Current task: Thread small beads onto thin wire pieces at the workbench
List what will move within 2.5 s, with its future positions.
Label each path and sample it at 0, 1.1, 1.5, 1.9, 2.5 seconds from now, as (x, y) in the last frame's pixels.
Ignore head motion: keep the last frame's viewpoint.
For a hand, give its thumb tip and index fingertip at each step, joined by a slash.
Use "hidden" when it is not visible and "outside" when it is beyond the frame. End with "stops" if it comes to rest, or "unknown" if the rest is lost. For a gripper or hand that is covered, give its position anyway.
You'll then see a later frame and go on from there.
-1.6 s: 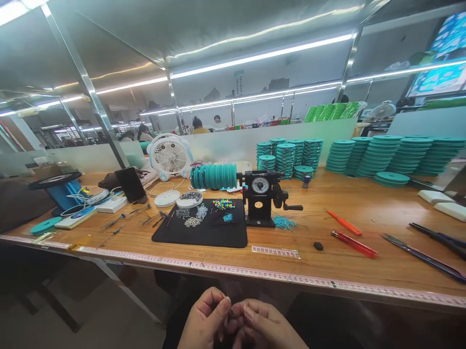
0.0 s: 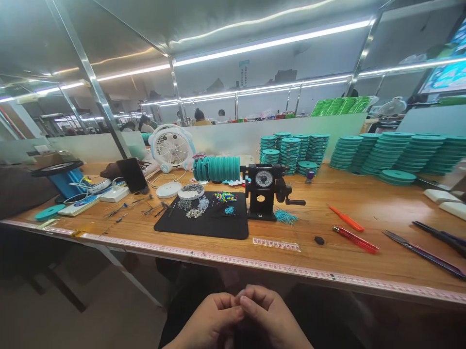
thin dark wire piece: (239, 302) (248, 308) (251, 315) (245, 309) (246, 307)
left hand: (247, 307)/(243, 322) (250, 318)/(245, 324) (253, 340)/(243, 339) (245, 333)/(237, 340) (241, 321)/(240, 318)
right hand: (243, 299)/(241, 310) (247, 289)/(257, 309) (249, 292)/(262, 310) (241, 320)/(249, 332) (247, 301)/(256, 315)

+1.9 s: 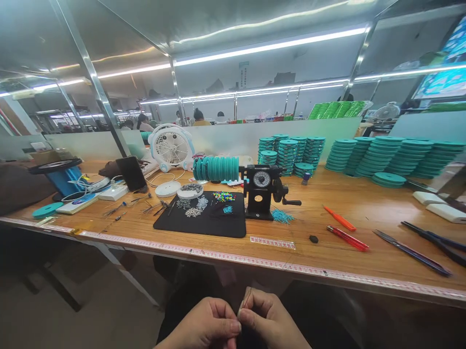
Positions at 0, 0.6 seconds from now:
left hand: (242, 325)/(234, 332) (238, 314)/(237, 312)
right hand: (238, 313)/(245, 324) (244, 295)/(252, 309)

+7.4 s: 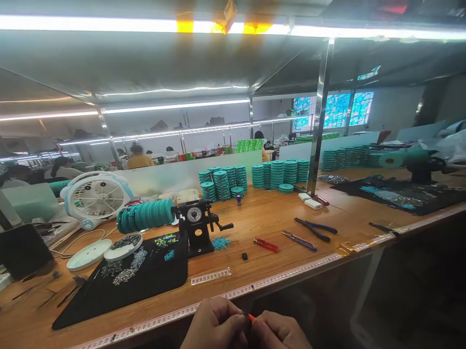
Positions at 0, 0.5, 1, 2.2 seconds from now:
thin dark wire piece: (245, 316) (242, 328) outside outside
left hand: (249, 313)/(244, 329) (233, 345)/(242, 324) outside outside

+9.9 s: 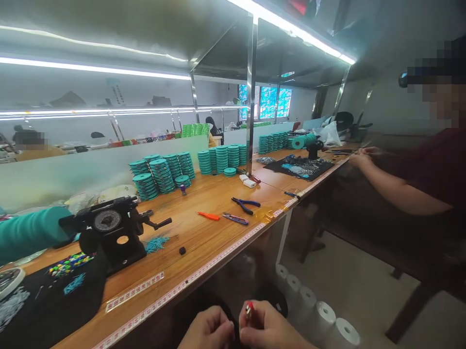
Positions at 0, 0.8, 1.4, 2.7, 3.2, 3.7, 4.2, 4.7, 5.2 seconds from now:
red lighter: (249, 312) (239, 298) (236, 300) (267, 266) (187, 230) (190, 240) stops
thin dark wire piece: hidden (227, 302) (226, 296) (222, 325) outside outside outside outside outside
right hand: (239, 331)/(247, 335) (237, 278)/(242, 300) (233, 280)/(236, 306) (261, 274)/(256, 269) (183, 239)/(180, 243) outside outside outside outside

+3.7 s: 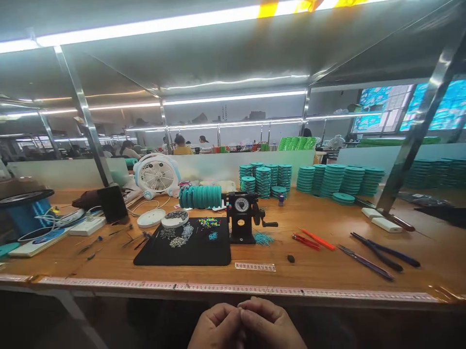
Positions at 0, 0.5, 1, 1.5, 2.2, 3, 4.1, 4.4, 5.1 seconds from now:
thin dark wire piece: (239, 308) (245, 327) (241, 325) (237, 331) (228, 328) (229, 330) (231, 328) (233, 327) (236, 323)
left hand: (243, 305)/(244, 335) (243, 335)/(243, 345) (237, 328)/(238, 338) (238, 337)/outside (230, 328)/(226, 341) (233, 334)/outside (236, 335)/outside (234, 334)/outside (237, 343)/(232, 334)
right hand: (244, 311)/(238, 311) (246, 312)/(251, 322) (244, 302)/(249, 315) (239, 322)/(242, 344) (231, 323)/(227, 331) (230, 329)/(228, 339) (231, 329)/(231, 346) (232, 330)/(229, 344) (235, 317)/(239, 331)

